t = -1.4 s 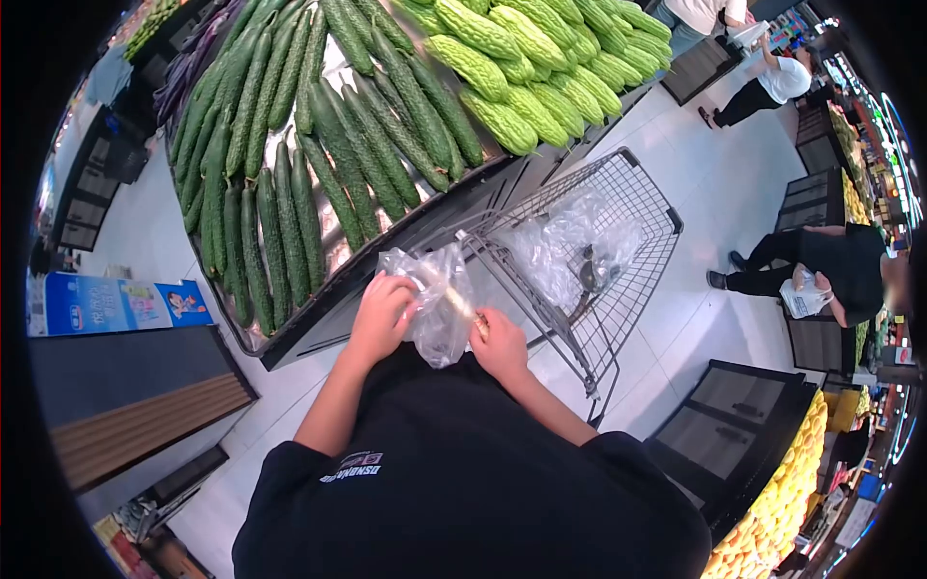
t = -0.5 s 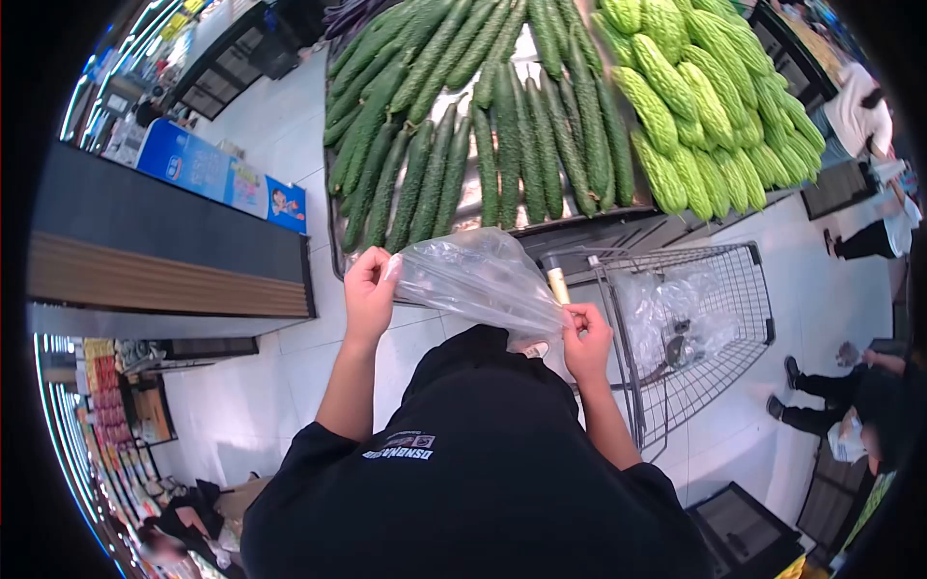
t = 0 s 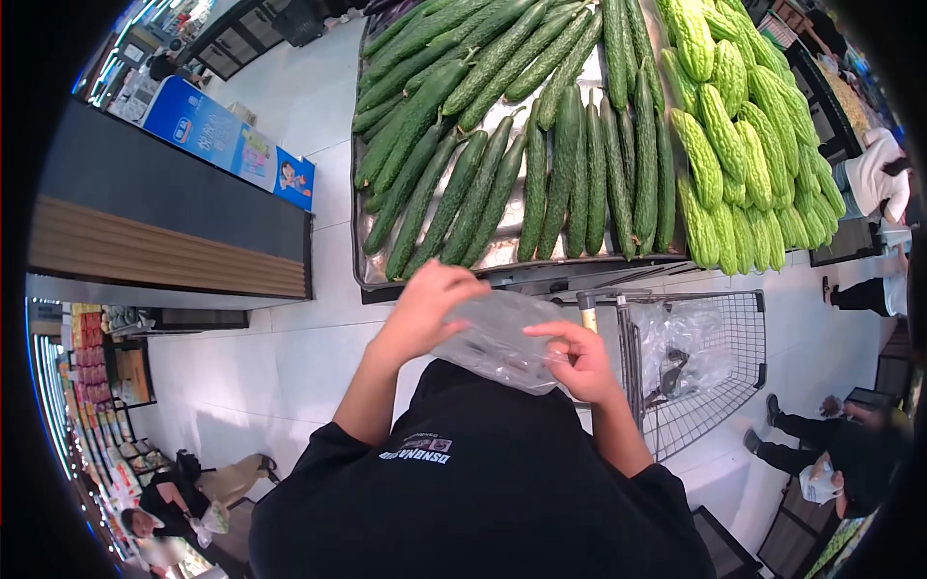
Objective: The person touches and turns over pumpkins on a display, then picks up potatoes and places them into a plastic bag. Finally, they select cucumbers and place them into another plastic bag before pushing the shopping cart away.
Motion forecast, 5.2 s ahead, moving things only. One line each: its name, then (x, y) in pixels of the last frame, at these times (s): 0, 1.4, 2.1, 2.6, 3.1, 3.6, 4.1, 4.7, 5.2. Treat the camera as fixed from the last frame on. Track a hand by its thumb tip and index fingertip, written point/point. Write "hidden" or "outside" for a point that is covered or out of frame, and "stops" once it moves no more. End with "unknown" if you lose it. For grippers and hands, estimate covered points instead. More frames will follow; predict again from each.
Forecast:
clear plastic bag: (500, 337) (499, 246) (490, 252) (487, 242) (464, 224) (430, 234) (431, 226) (406, 214) (467, 230)
long dark green cucumber: (616, 51) (616, 51) (617, 27) (622, 112) (567, 246) (541, 252) (519, 257) (505, 226) (492, 233)
left hand: (466, 320)/(484, 289) (436, 223)/(441, 230) (438, 236)/(441, 243) (443, 218)/(450, 223) (470, 162)/(488, 176) (559, 186)/(561, 197) (461, 123)/(476, 119) (429, 123)/(446, 111) (440, 213)/(447, 190)
right hand: (547, 360)/(526, 331) (625, 175)/(659, 168) (600, 58)/(632, 46) (621, 96)/(601, 87) (506, 267)/(512, 237) (528, 296)/(520, 275) (480, 291)/(506, 276) (469, 258)/(492, 252) (486, 221)/(491, 216)

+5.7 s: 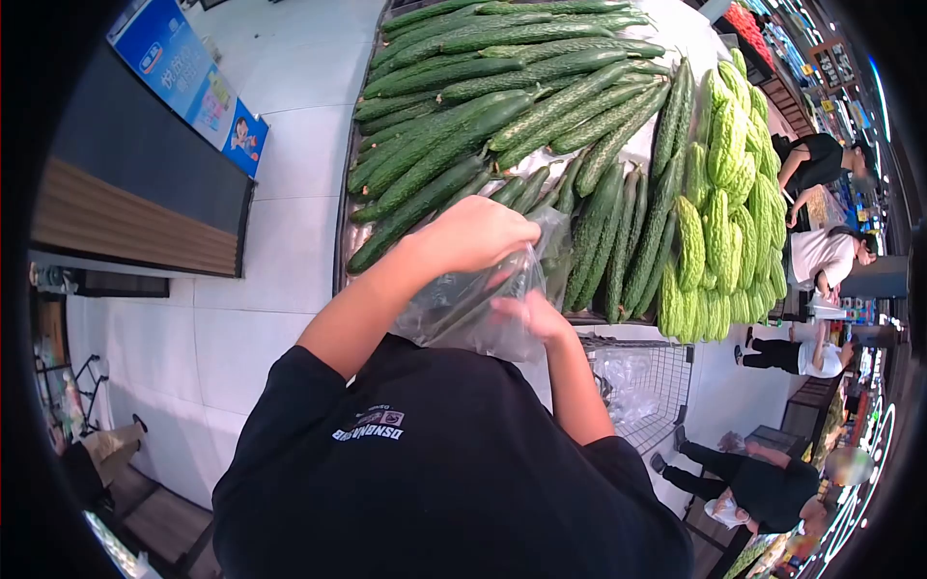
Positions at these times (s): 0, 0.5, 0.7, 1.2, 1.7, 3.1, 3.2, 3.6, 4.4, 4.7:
clear plastic bag: (485, 297) (493, 284) (505, 284) (530, 275) (543, 284) (580, 306) (580, 306) (580, 306) (580, 306) (567, 332)
long dark green cucumber: (478, 297) (505, 313) (513, 314) (532, 318) (561, 318) hidden hidden hidden hidden hidden
green cucumber with pale scars: hidden (666, 258) (666, 258) (666, 258) (666, 258) (650, 252) (653, 254) (643, 240) (648, 249) (649, 269)
left hand: (524, 249)/(530, 241) (501, 209)/(505, 204) (498, 209)/(501, 210) (499, 189)/(505, 191) (507, 200)/(512, 200) (592, 275)/(590, 243) (586, 277)/(584, 249) (587, 276)/(583, 247) (573, 263)/(577, 234) (555, 340)/(569, 304)
right hand: (491, 305)/(488, 290) (549, 277)/(549, 262) (558, 295)/(564, 263) (669, 289)/(671, 267) (659, 270)/(673, 257) (678, 251)/(670, 230) (683, 259)/(674, 227) (650, 243)/(649, 218) (659, 250)/(658, 239) (666, 269)/(669, 264)

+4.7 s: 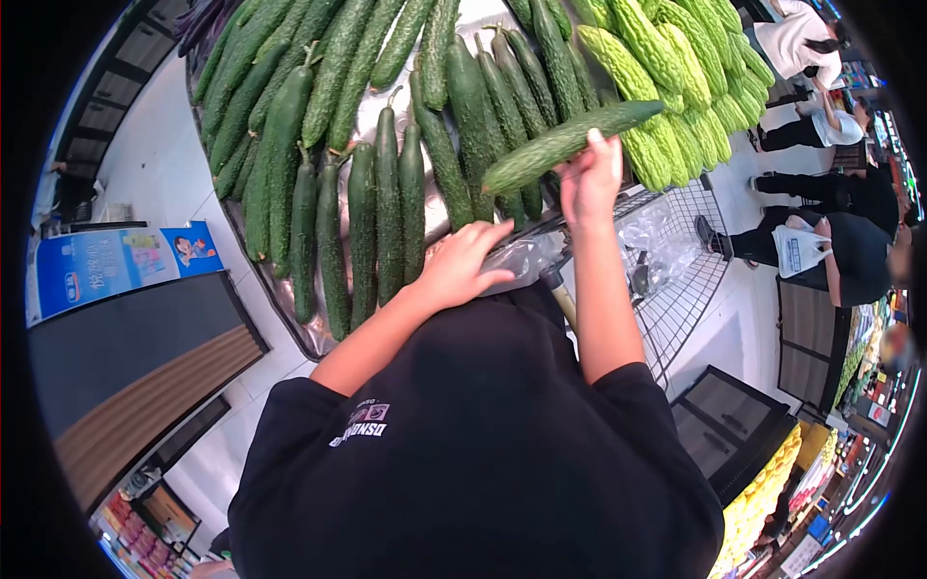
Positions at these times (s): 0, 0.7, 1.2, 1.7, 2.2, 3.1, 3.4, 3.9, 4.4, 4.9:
clear plastic bag: (519, 263) (531, 254) (536, 324) (531, 238) (435, 166) (397, 173) (401, 174) (410, 238) stops
long dark green cucumber: hidden hidden (514, 294) (498, 233) (454, 153) (448, 171) (448, 171) hidden hidden hidden
green cucumber with pale scars: (568, 142) (605, 93) (600, 103) stops
long speckled green cucumber: (559, 65) (559, 65) (559, 65) (559, 65) (559, 65) (559, 65) (568, 59) (573, 54) (519, 51) (442, 82)
left hand: (510, 278)/(504, 230) (501, 263)/(495, 260) (476, 348)/(463, 346) (438, 374)/(425, 354) (398, 263)/(403, 240) (345, 245)/(337, 240) (395, 267)/(343, 211) (511, 72)/(496, 44) (457, 26)/(490, 31) (375, 22)/(429, 30)
right hand: (591, 129)/(595, 118) (600, 112)/(618, 91) (571, 306)/(581, 266) (525, 272)/(506, 240) (444, 185)/(472, 137) (559, 137)/(561, 116) (561, 132)/(590, 103) (578, 99)/(523, 84) (554, 92)/(480, 126) (546, 77)/(440, 106)

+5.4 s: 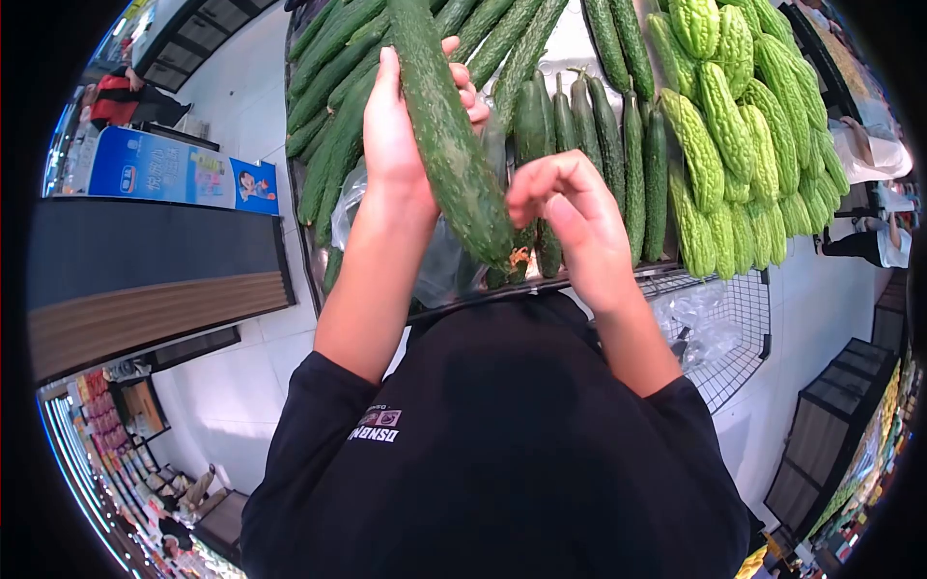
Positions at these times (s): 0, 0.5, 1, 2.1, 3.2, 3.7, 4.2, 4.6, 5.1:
clear plastic bag: (439, 261) (439, 261) (439, 261) (420, 212) (412, 224) (417, 219) (447, 212) (454, 224) (471, 202)
long speckled green cucumber: (446, 138) (431, 128) (411, 126) (382, 68) (441, 151) (466, 163) (480, 164) (479, 170) (457, 157)
left hand: (387, 53)/(462, 42) (370, 68)/(434, 50) (358, 82)/(428, 55) (355, 260)/(369, 252) (356, 221)/(352, 222) (386, 235)/(308, 201) (418, 236)/(429, 244) (435, 284)/(426, 259) (485, 232)/(435, 179)
right hand: (543, 206)/(525, 182) (523, 252)/(530, 273) (541, 245)/(565, 249) outside (431, 129)/(457, 99) (482, 136)/(497, 96) (507, 179)/(521, 151) (501, 157)/(504, 171) (477, 197)/(482, 201)

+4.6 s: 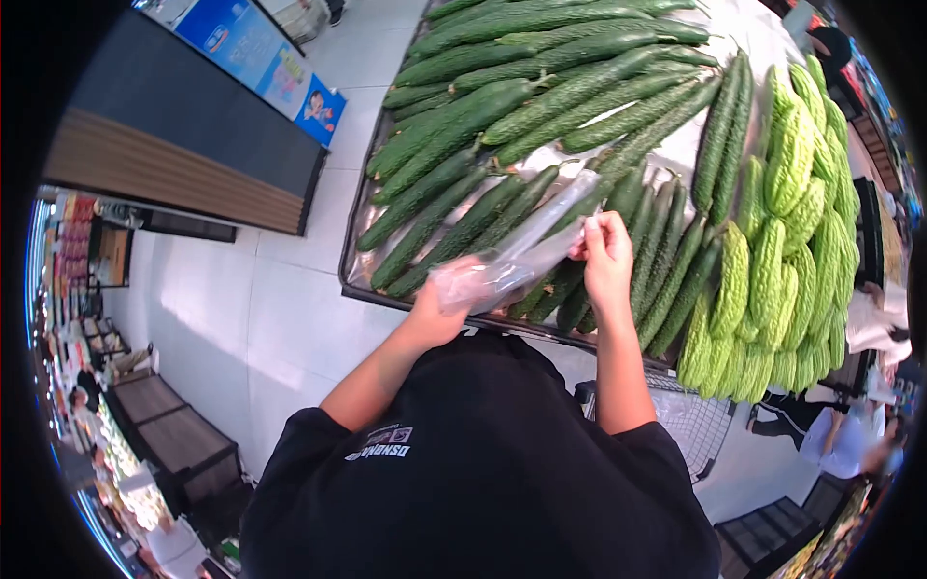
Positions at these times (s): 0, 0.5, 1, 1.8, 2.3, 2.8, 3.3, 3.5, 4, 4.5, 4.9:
clear plastic bag: (521, 253) (549, 244) (543, 232) (524, 234) (524, 234) (524, 234) (524, 234) (524, 234) (520, 242) (512, 254) (515, 254)
long speckled green cucumber: (565, 220) (557, 201) (561, 202) (553, 180) (553, 180) (553, 180) (553, 180) (553, 180) (553, 180) hidden hidden
long dark green cucumber: (452, 138) (452, 138) (452, 138) (463, 121) (455, 114) (423, 115) (634, 294) (632, 293) (691, 285) (702, 213) (642, 153)
left hand: (479, 295)/(482, 269) (544, 273)/(524, 207) (527, 268)/(527, 225) (457, 140)/(448, 117) (453, 135)/(439, 112) (417, 124)/(438, 118) (574, 329)/(600, 265) (566, 327)/(584, 273) (508, 264)/(523, 219) (479, 257)/(495, 242) (465, 253)/(498, 261)
right hand: (588, 218)/(583, 231) (566, 248)/(564, 251) (512, 261)/(587, 230) (502, 253)/(552, 228) (526, 267)/(575, 246) (564, 275)/(602, 248) (634, 288)/(625, 258) (657, 286)/(645, 263) (754, 297)/(736, 271) (770, 222)/(746, 185) (680, 128)/(652, 109)

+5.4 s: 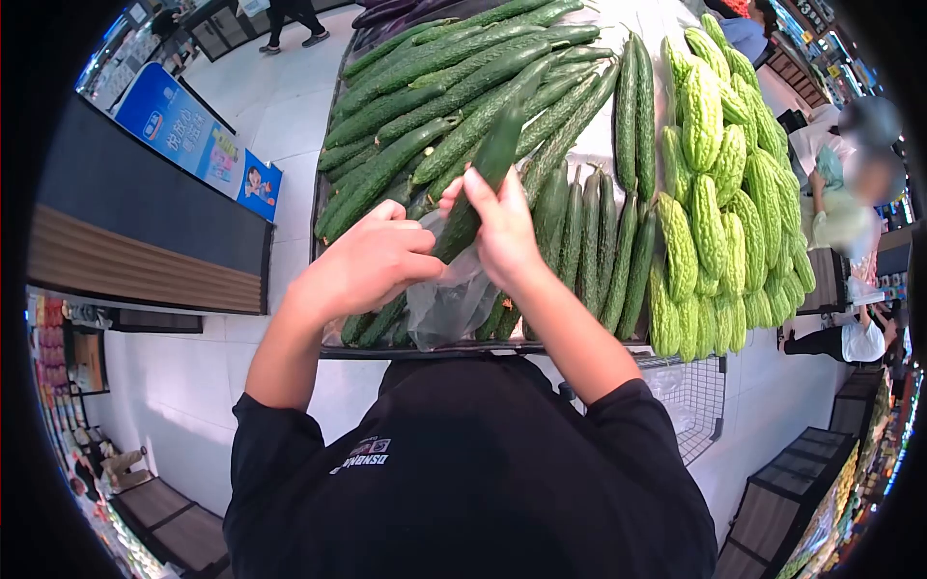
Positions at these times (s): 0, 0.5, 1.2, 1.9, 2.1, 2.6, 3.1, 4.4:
clear plastic bag: (452, 287) (456, 281) (454, 276) (467, 311) (487, 351) (610, 520) (663, 526) (609, 445)
long dark green cucumber: hidden hidden hidden hidden hidden (581, 541) (653, 531) (611, 453)
long speckled green cucumber: hidden hidden (481, 214) (539, 357) (559, 409) (601, 532) (661, 530) (614, 449)
long dark green cucumber: (482, 181) (473, 202) (450, 229) (519, 372) (543, 422) (597, 535) (665, 524) (614, 447)
left hand: (414, 275)/(442, 279) (431, 247)/(437, 245) (425, 235)/(409, 231) (480, 274)/(476, 274) (526, 351)/(523, 348) (506, 501)/(535, 484) (456, 431)/(465, 427) (597, 417)/(587, 410)
right hand: (468, 171)/(469, 169) (450, 206)/(482, 181) (525, 253)/(531, 233) (516, 277)/(514, 279) (547, 346)/(541, 345) (715, 566)/(704, 561) (726, 552)/(720, 552) (613, 481)/(611, 482)

